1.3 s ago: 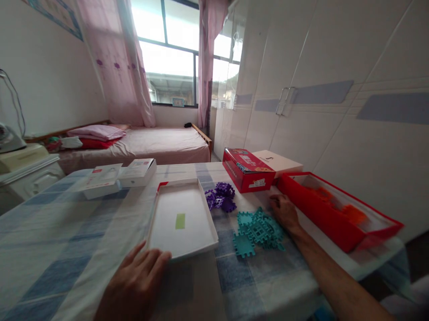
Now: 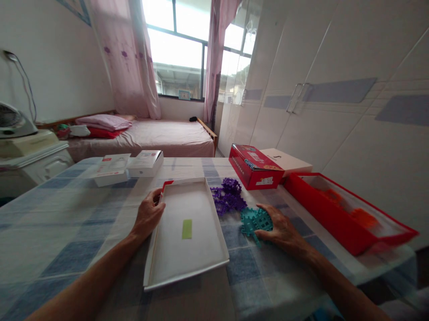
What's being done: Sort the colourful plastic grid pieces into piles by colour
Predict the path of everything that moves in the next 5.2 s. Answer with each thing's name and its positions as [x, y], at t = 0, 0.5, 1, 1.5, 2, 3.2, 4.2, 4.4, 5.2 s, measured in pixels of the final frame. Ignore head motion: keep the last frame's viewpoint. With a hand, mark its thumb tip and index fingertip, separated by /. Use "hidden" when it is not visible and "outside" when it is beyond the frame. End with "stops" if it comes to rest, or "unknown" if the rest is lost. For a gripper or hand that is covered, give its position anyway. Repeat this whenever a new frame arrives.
large patterned shoebox lid with white inside: [187, 227] [187, 227] [187, 227] [185, 227] [181, 223] [182, 222] hidden hidden [182, 217]
bunch of teal grid pieces: [251, 227] [246, 239] [243, 240] stops
left hand: [164, 203]/[166, 189] [164, 203]/[165, 190] [163, 204]/[166, 190] [163, 203]/[163, 189] [160, 198]/[156, 187] [162, 198]/[157, 188] unknown
right hand: [257, 231]/[256, 205] [252, 226]/[251, 202] [254, 212]/[256, 197] [253, 211]/[257, 199] [254, 212]/[258, 198] [266, 168]/[265, 163] [269, 160]/[269, 163] [265, 167]/[264, 169] [254, 167]/[259, 161]

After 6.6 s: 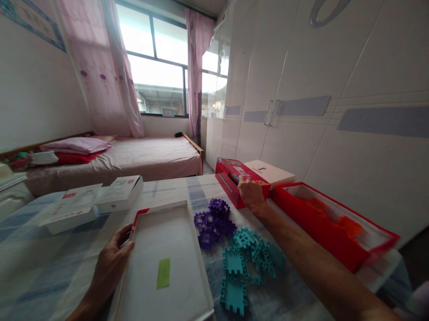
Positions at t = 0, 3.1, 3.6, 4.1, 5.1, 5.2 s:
large patterned shoebox lid with white inside: [165, 262] hidden hidden [328, 213] stops
left hand: [135, 239]/[134, 224] [130, 229]/[131, 234] [130, 230]/[133, 232] [139, 232]/[145, 227] [133, 197]/[117, 185] [134, 198]/[119, 186]

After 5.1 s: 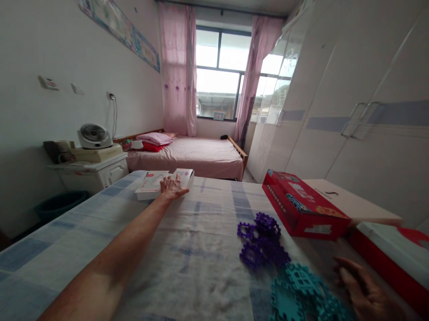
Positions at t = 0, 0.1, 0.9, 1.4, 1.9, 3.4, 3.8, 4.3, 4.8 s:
small white phone box: [182, 181] [183, 181] [204, 197] [208, 226] [216, 278] [220, 273] stops
flat white lid with printed label: [182, 177] [182, 177] [183, 191] [178, 196] stops
bunch of teal grid pieces: [302, 287] [302, 287] [302, 287] [302, 287] [295, 285] [216, 287] stops
bunch of teal grid pieces: outside outside outside outside outside outside outside outside [322, 318]
left hand: [187, 188]/[178, 175] [188, 189]/[179, 176] [195, 194]/[181, 185] unknown
right hand: [342, 267]/[336, 261] [341, 268]/[335, 261] [338, 270]/[332, 261] [334, 272]/[319, 255] [301, 300]/[296, 265] [286, 278]/[291, 268] [313, 274]/[309, 271] outside [320, 301]/[311, 286]

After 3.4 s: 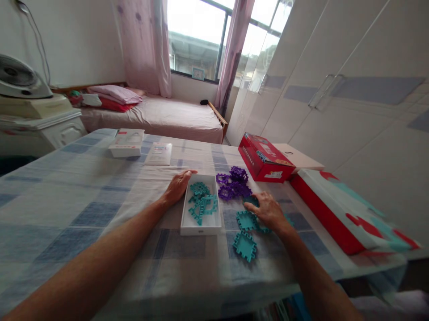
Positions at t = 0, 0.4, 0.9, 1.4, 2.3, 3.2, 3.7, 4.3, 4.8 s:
bunch of teal grid pieces: [251, 225] [257, 220] [249, 232] [265, 213] [249, 221] [201, 211] stops
pair of teal grid pieces: hidden hidden [280, 219] [280, 219] [280, 219] [280, 219] [280, 219] [275, 214] [264, 207]
right hand: [248, 203]/[252, 198] [265, 195]/[263, 196] [247, 234]/[247, 230] [266, 204]/[263, 200] [245, 209]/[249, 209] [218, 178]/[211, 176] [254, 201]/[252, 194] [276, 214]/[280, 204] [261, 209]/[263, 198]

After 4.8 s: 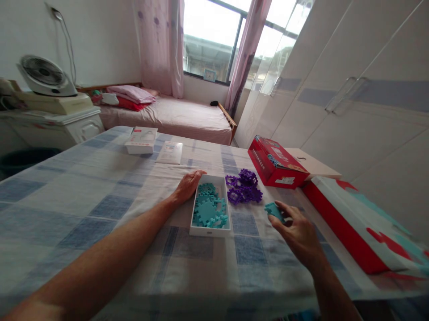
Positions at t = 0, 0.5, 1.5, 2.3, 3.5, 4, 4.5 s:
small white phone box: [210, 206] [210, 205] [318, 216] stops
flat white lid with printed label: [170, 152] [170, 152] [170, 152] [170, 152] [173, 153] [212, 151] [290, 201]
bunch of teal grid pieces: [209, 195] [209, 195] [322, 213] stops
bunch of teal grid pieces: [210, 211] [210, 211] [322, 222] [325, 222] [331, 221] stops
pair of teal grid pieces: [275, 212] [207, 199] [318, 209] stops
left hand: [201, 171]/[208, 175] [201, 170]/[208, 174] [203, 168]/[207, 174] [203, 169]/[205, 174] [177, 160]/[169, 147] [201, 158]/[202, 139] [294, 249]/[319, 227]
right hand: [271, 214]/[273, 202] [214, 222]/[215, 214] [339, 242]/[336, 239] [330, 235]/[336, 225] [284, 237]/[284, 227] [258, 239]/[261, 216] unknown

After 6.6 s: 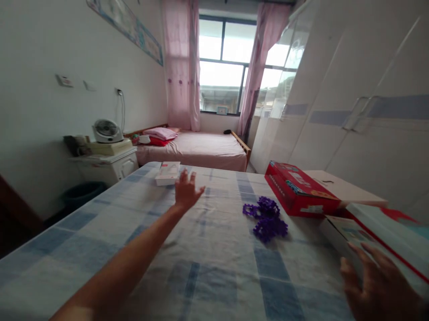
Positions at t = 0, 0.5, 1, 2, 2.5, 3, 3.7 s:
white rectangular box: [168, 177] [167, 173] [216, 213] [230, 237] [230, 256] stops
flat white lid with red logo: [168, 169] [168, 168] [215, 204] [206, 200] stops
bunch of purple grid pieces: [267, 216] [267, 216] [267, 216] [264, 213] [274, 210] [237, 242] [232, 257]
left hand: [204, 187]/[195, 174] [179, 176]/[167, 171] [215, 221]/[207, 205] [233, 214]/[242, 203] [225, 210]/[230, 210] stops
right hand: [342, 262]/[350, 239] [337, 262]/[338, 244] [339, 260]/[337, 246] [261, 207]/[264, 196] [272, 204]/[272, 196] [242, 252]/[230, 230] [258, 231]/[262, 207]

